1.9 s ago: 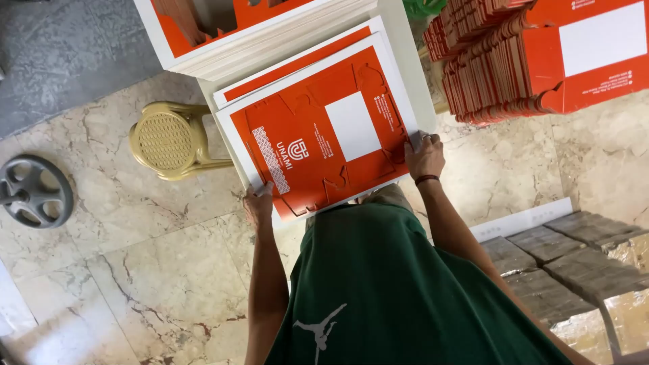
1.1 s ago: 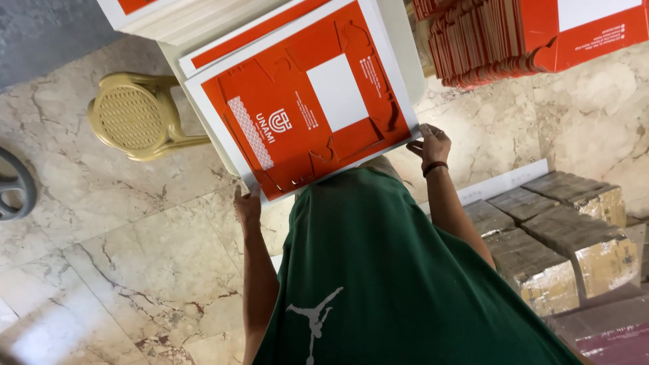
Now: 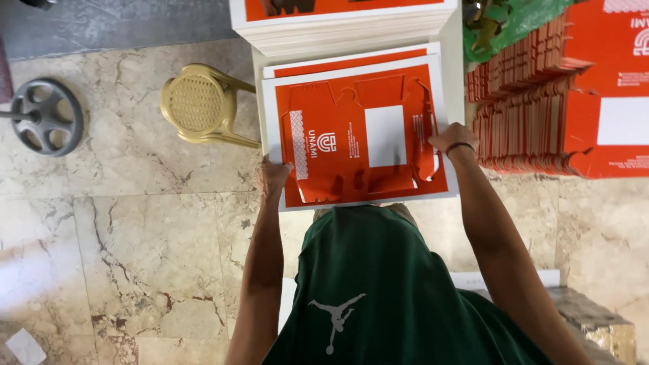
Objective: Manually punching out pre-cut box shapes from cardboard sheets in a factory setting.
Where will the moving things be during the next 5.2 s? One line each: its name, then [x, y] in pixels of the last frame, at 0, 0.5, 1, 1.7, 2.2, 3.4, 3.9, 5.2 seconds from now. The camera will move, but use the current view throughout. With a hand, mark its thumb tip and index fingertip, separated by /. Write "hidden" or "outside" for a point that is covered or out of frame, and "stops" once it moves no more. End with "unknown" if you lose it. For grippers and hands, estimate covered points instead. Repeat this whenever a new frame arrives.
orange and white cardboard sheet border: [357, 134] [361, 135] [370, 128] outside outside outside stops
orange UNAMI die-cut box blank: [357, 139] [359, 140] [360, 135] [360, 135] [360, 135] [357, 124] [368, 164] outside
left hand: [293, 162]/[273, 156] [294, 166]/[275, 159] [285, 155]/[259, 148] outside [272, 27]/[274, 1] [313, 137]/[290, 126] [305, 185]/[295, 158] [605, 0]/outside
right hand: [428, 139]/[449, 138] [434, 141]/[458, 130] [457, 125]/[481, 114] outside [391, 16]/outside [406, 135]/[428, 117] [422, 164]/[433, 154] outside

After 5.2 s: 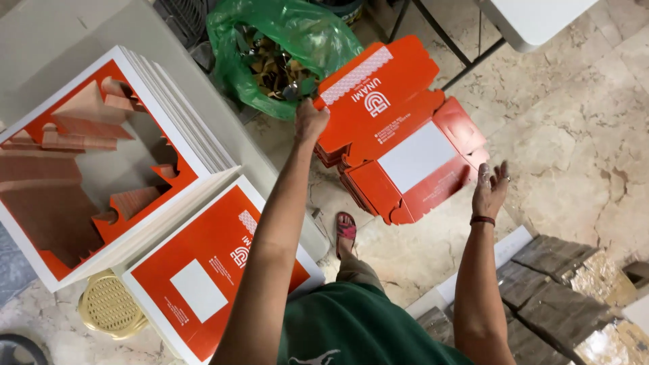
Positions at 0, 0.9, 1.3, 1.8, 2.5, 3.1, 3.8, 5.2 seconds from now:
orange UNAMI die-cut box blank: [401, 132] [348, 189] stops
orange and white cardboard sheet border: [221, 274] [234, 269] [244, 267] [232, 274] [232, 274] [232, 271] [248, 265] [216, 298]
orange UNAMI die-cut box blank: [221, 274] [228, 273] [239, 272] [228, 279] [228, 279] [230, 278] [248, 269] [216, 302]
left hand: [327, 110]/[308, 100] [179, 312]/[152, 308] [153, 278]/[140, 271] [137, 282]/[136, 278] [150, 284]/[136, 276] [151, 283]/[137, 276] [101, 312]/[120, 306] [206, 360]/[174, 362]
right hand: [484, 166]/[503, 163] [331, 277]/[335, 264] [320, 278]/[328, 270] [309, 273]/[317, 266] [304, 278]/[311, 270] [306, 276]/[313, 270] [306, 276]/[314, 269] [278, 308]/[296, 289]

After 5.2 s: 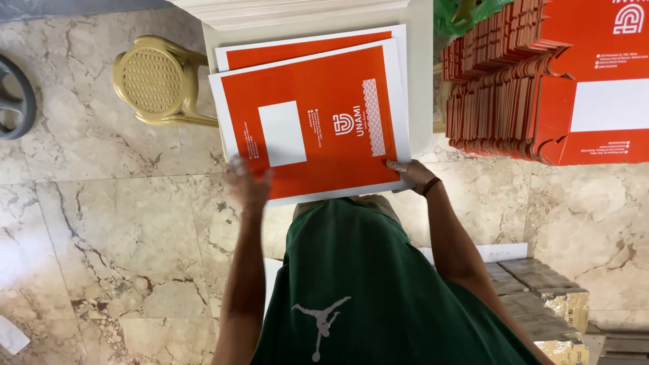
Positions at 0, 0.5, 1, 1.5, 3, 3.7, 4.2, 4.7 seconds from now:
orange and white cardboard sheet border: [309, 124] [304, 121] [307, 128] [309, 120] [327, 133] [338, 131] [335, 133] [324, 131]
orange UNAMI die-cut box blank: [312, 126] [306, 124] [307, 128] [308, 121] [325, 127] [331, 125] [324, 124] [321, 133]
left hand: [277, 172]/[244, 157] [361, 151]/[351, 105] [331, 130]/[356, 94] [332, 124]/[359, 93] [306, 169]/[329, 145] [274, 176]/[306, 150] [267, 170]/[300, 137] [278, 105]/[271, 79]
right hand: [382, 162]/[390, 160] [376, 165]/[380, 174] [388, 74]/[383, 77] [374, 58]/[374, 71] [345, 184]/[337, 189] [286, 204]/[291, 212] [262, 202]/[277, 193] [294, 184]/[285, 204]

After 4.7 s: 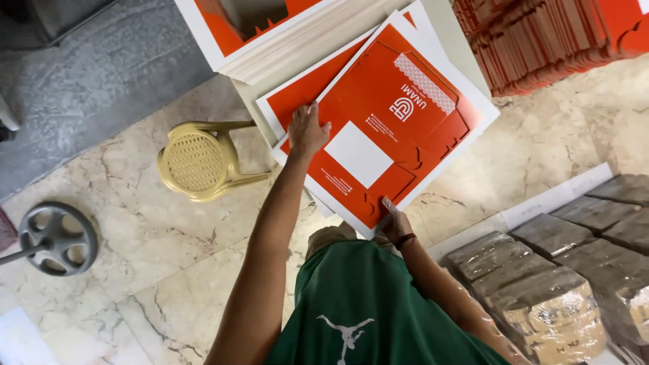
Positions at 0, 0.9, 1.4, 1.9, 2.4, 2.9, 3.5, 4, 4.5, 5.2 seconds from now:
orange and white cardboard sheet border: [385, 127] [353, 164] [364, 140] [353, 124] [360, 121] [363, 121] [368, 133] [369, 127] [371, 127] [371, 121]
orange UNAMI die-cut box blank: [383, 130] [351, 170] [361, 144] [358, 130] [361, 126] [364, 125] [368, 135] [369, 130] stops
left hand: [331, 123]/[315, 103] [381, 226]/[379, 225] [354, 221]/[355, 212] [433, 159]/[426, 131] [440, 130]/[436, 91] [370, 142]/[352, 122] [325, 213]/[299, 197] [387, 168]/[383, 122] [381, 156]/[384, 117] [380, 161]/[377, 120]
right hand: [379, 189]/[375, 212] [447, 127]/[458, 124] [433, 150]/[434, 148] [448, 142]/[447, 131] [446, 122]/[460, 130] [465, 131]/[459, 144] [413, 164]/[417, 177] [400, 170]/[399, 179] [404, 163]/[399, 168] [399, 156]/[404, 177]

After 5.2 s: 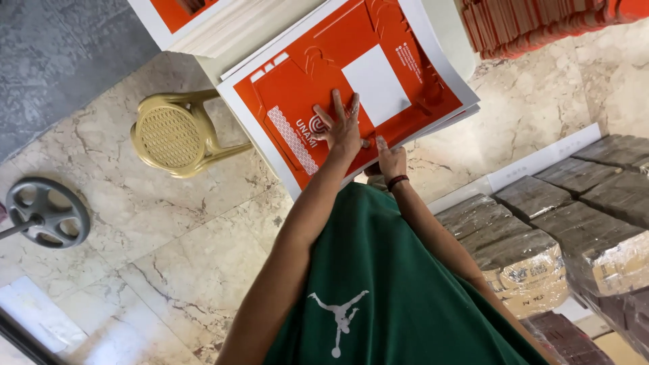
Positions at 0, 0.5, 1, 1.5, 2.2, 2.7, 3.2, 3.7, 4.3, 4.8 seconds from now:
orange and white cardboard sheet border: [347, 96] [341, 96] [343, 97] [345, 96] [341, 95] [343, 101] [337, 102] [330, 94] [330, 94] [337, 101]
left hand: [357, 140]/[354, 95] [354, 131]/[347, 98] [298, 172]/[268, 170] [306, 168]/[283, 173] [294, 153]/[263, 155] [288, 168]/[260, 156] [272, 143]/[235, 143] [299, 71]/[274, 28] [320, 35]/[324, 6] [275, 104]/[241, 102]
right hand: [377, 135]/[381, 157] [375, 147]/[377, 145] [458, 99]/[472, 97] [457, 110]/[465, 104] [429, 65]/[447, 73] [426, 82]/[440, 61] [423, 76]/[438, 57] [421, 79]/[438, 57] [423, 65]/[435, 50] [422, 70]/[437, 54]

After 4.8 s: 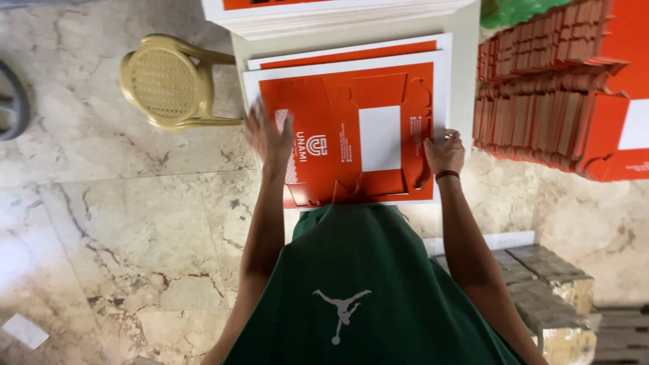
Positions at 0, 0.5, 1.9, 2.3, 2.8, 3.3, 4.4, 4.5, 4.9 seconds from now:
orange and white cardboard sheet border: [347, 132] [355, 135] [367, 132] outside outside outside outside stops
orange UNAMI die-cut box blank: [351, 140] [351, 142] [351, 145] [351, 145] [351, 145] [351, 145] [340, 162] [341, 160] [353, 155]
left hand: [293, 116]/[263, 100] [279, 171]/[255, 162] [269, 188]/[235, 180] [208, 3]/outside outside [253, 24]/outside [274, 182]/[261, 162] [269, 186]/[260, 164] [289, 181]/[284, 155]
right hand: [429, 141]/[447, 133] [428, 139]/[444, 131] [475, 130]/[505, 116] outside outside [410, 4]/outside [408, 157]/[418, 146] [408, 160]/[418, 151] [430, 162]/[429, 161]

